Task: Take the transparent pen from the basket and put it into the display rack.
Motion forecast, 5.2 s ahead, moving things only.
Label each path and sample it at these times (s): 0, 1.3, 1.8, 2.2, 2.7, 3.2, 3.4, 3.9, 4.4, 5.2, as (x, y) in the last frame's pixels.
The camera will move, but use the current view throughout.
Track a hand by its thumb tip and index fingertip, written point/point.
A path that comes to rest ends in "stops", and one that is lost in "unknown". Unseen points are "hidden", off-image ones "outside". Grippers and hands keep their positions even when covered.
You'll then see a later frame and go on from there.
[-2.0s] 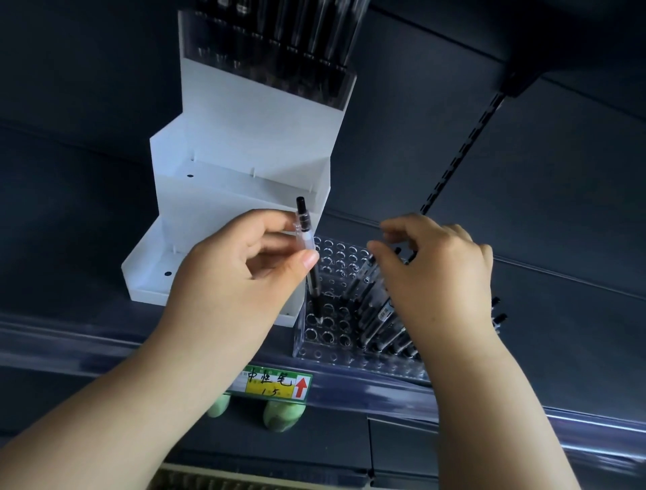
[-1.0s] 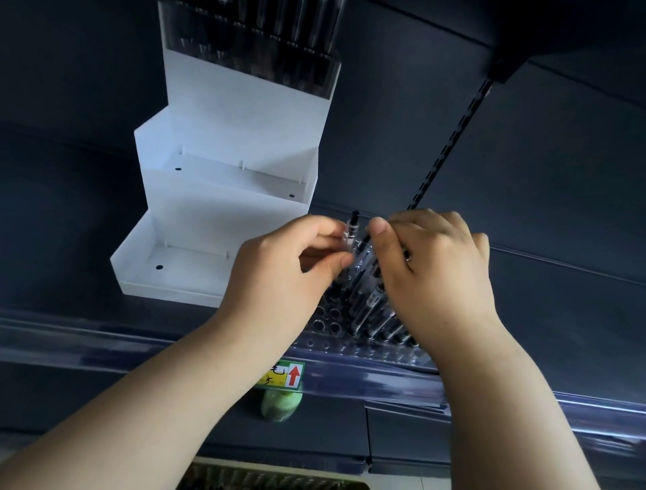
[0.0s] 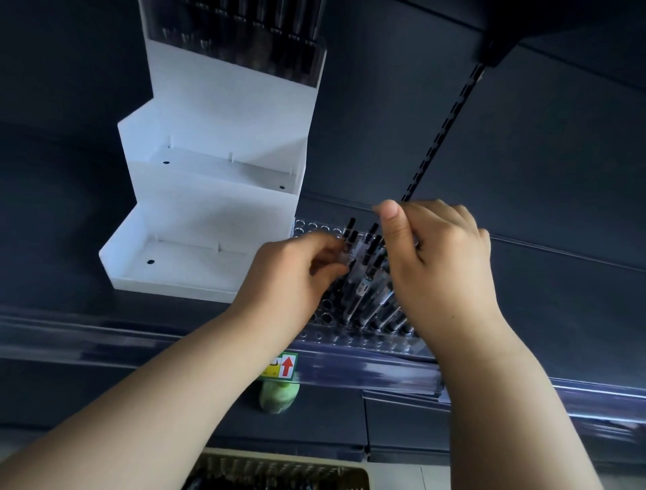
transparent pen with black ends: hidden hidden hidden hidden hidden outside outside outside (238, 430) (299, 244)
transparent pen with black ends: hidden hidden hidden hidden hidden hidden hidden outside (369, 459) (350, 267)
left hand: (346, 264)/(348, 244) (354, 267)/(340, 259) (276, 353)/(278, 319) outside outside outside outside outside (251, 425)/(242, 429) (308, 245)/(303, 238)
right hand: (394, 200)/(382, 236) (388, 208)/(401, 252) (334, 356)/(326, 343) outside outside outside outside outside (395, 415)/(418, 387) (359, 232)/(350, 231)

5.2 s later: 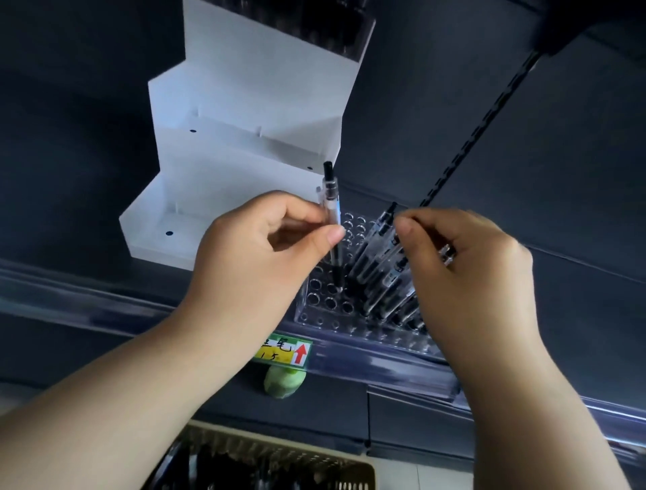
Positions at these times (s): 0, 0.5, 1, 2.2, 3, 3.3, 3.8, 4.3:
transparent pen with black ends: (334, 226) (330, 238) (372, 283) hidden hidden hidden hidden hidden
transparent pen with black ends: (384, 258) (370, 258) hidden hidden hidden hidden hidden hidden
left hand: (344, 229)/(339, 220) (339, 239)/(335, 229) (377, 286)/(371, 279) outside/(216, 485) outside/(144, 478) (207, 477)/outside outside outside
right hand: (398, 221)/(388, 218) (407, 235)/(394, 223) (429, 239)/(415, 219) outside/(336, 489) outside outside outside outside

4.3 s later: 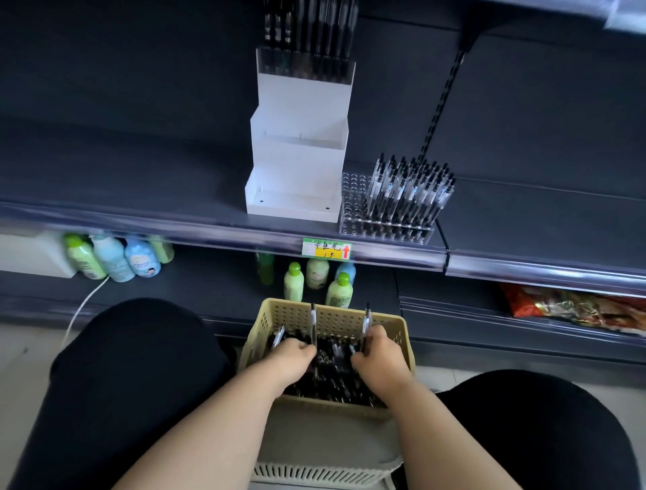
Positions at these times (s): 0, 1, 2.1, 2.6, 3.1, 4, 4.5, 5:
transparent pen with black ends: (314, 335) (344, 149) (326, 150) (363, 187) (366, 183) hidden hidden hidden
transparent pen with black ends: (364, 331) (392, 143) (361, 166) hidden hidden hidden hidden hidden
left hand: (314, 343)/(313, 358) (354, 160)/(349, 149) (336, 158)/(334, 147) (364, 192)/(365, 174) (363, 190)/(360, 180) (334, 240)/(337, 225) (268, 356)/(284, 344) (273, 337)/(271, 330)
right hand: (356, 352)/(361, 334) (400, 134)/(407, 121) (367, 139)/(370, 159) (379, 130)/(388, 154) (384, 134)/(383, 156) (369, 229)/(370, 239) (364, 364)/(358, 368) (371, 359)/(369, 358)

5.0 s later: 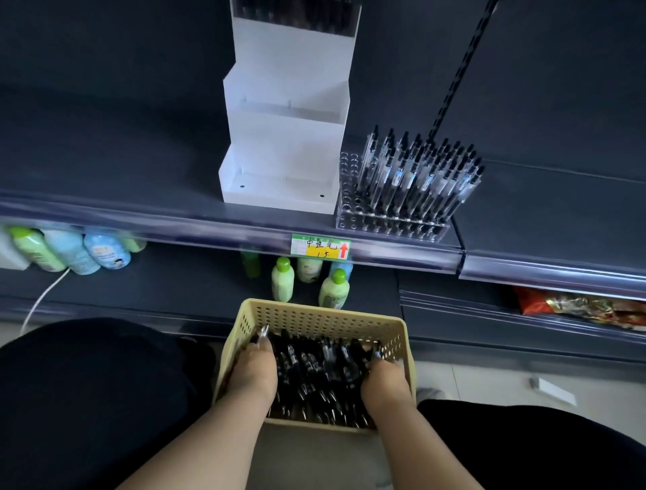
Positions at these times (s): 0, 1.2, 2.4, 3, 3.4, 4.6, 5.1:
transparent pen with black ends: hidden (267, 346) (320, 299) (351, 152) (341, 148) (323, 142) (331, 150)
transparent pen with black ends: hidden hidden (370, 293) (405, 134) (379, 141) (373, 153) hidden
left hand: (259, 347)/(256, 337) (243, 369)/(253, 346) (322, 300)/(324, 299) (356, 159)/(359, 149) (348, 156)/(347, 146) (330, 148)/(330, 137) (337, 154)/(337, 141)
right hand: (370, 372)/(367, 369) (334, 375)/(335, 366) (366, 281)/(370, 284) (410, 105)/(422, 118) (373, 123)/(385, 125) (368, 135)/(386, 112) (381, 132)/(378, 135)

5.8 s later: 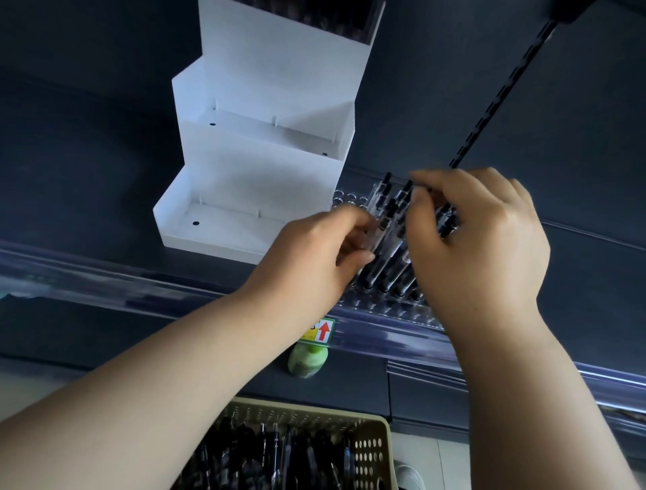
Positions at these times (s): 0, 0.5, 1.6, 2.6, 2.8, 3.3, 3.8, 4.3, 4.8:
transparent pen with black ends: hidden hidden hidden hidden hidden (224, 450) (212, 471) (288, 256) (301, 173)
transparent pen with black ends: hidden hidden hidden hidden hidden (340, 478) outside (444, 258) (376, 161)
left hand: (370, 255)/(372, 227) (357, 267)/(353, 249) (236, 488)/(263, 465) (284, 440)/(279, 431) (291, 446)/(281, 435) (222, 413)/(212, 412) (219, 442)/(218, 408) (297, 225)/(295, 210) (309, 154)/(307, 143)
right hand: (429, 184)/(415, 169) (450, 186)/(429, 168) outside (314, 454)/(319, 456) (310, 460)/(319, 461) (348, 431)/(351, 413) (349, 457)/(357, 462) (494, 221)/(529, 203) (395, 141)/(403, 121)

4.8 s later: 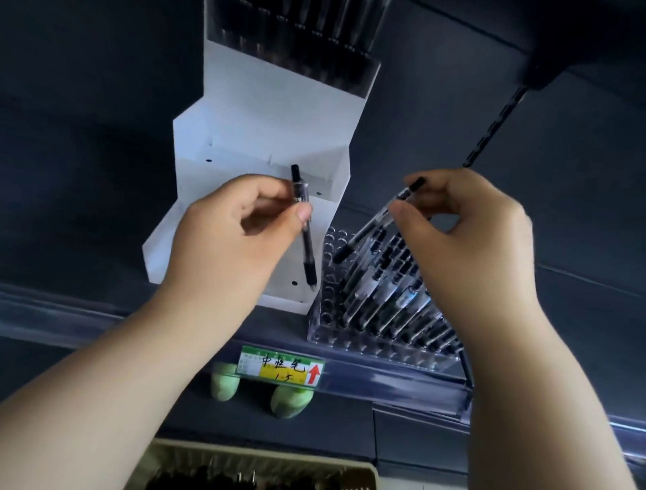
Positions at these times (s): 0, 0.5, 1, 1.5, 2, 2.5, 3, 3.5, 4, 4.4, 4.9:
transparent pen with black ends: (304, 225) (284, 219) (295, 218) (314, 223) (349, 236) (349, 253) (350, 260) hidden hidden hidden hidden
transparent pen with black ends: (380, 220) (353, 239) (345, 246) (345, 246) hidden hidden hidden hidden hidden hidden hidden
left hand: (311, 206)/(311, 196) (291, 198)/(288, 191) (297, 203)/(299, 194) (317, 208)/(321, 192) (357, 226)/(357, 208) (352, 256)/(351, 244) (337, 260)/(337, 237) (292, 460)/(321, 446) outside outside outside
right hand: (394, 197)/(403, 181) (363, 218)/(368, 191) (392, 202)/(378, 236) (389, 211)/(364, 215) (402, 218)/(371, 236) (417, 222)/(384, 240) (409, 232)/(389, 263) (400, 450)/(400, 467) outside outside outside

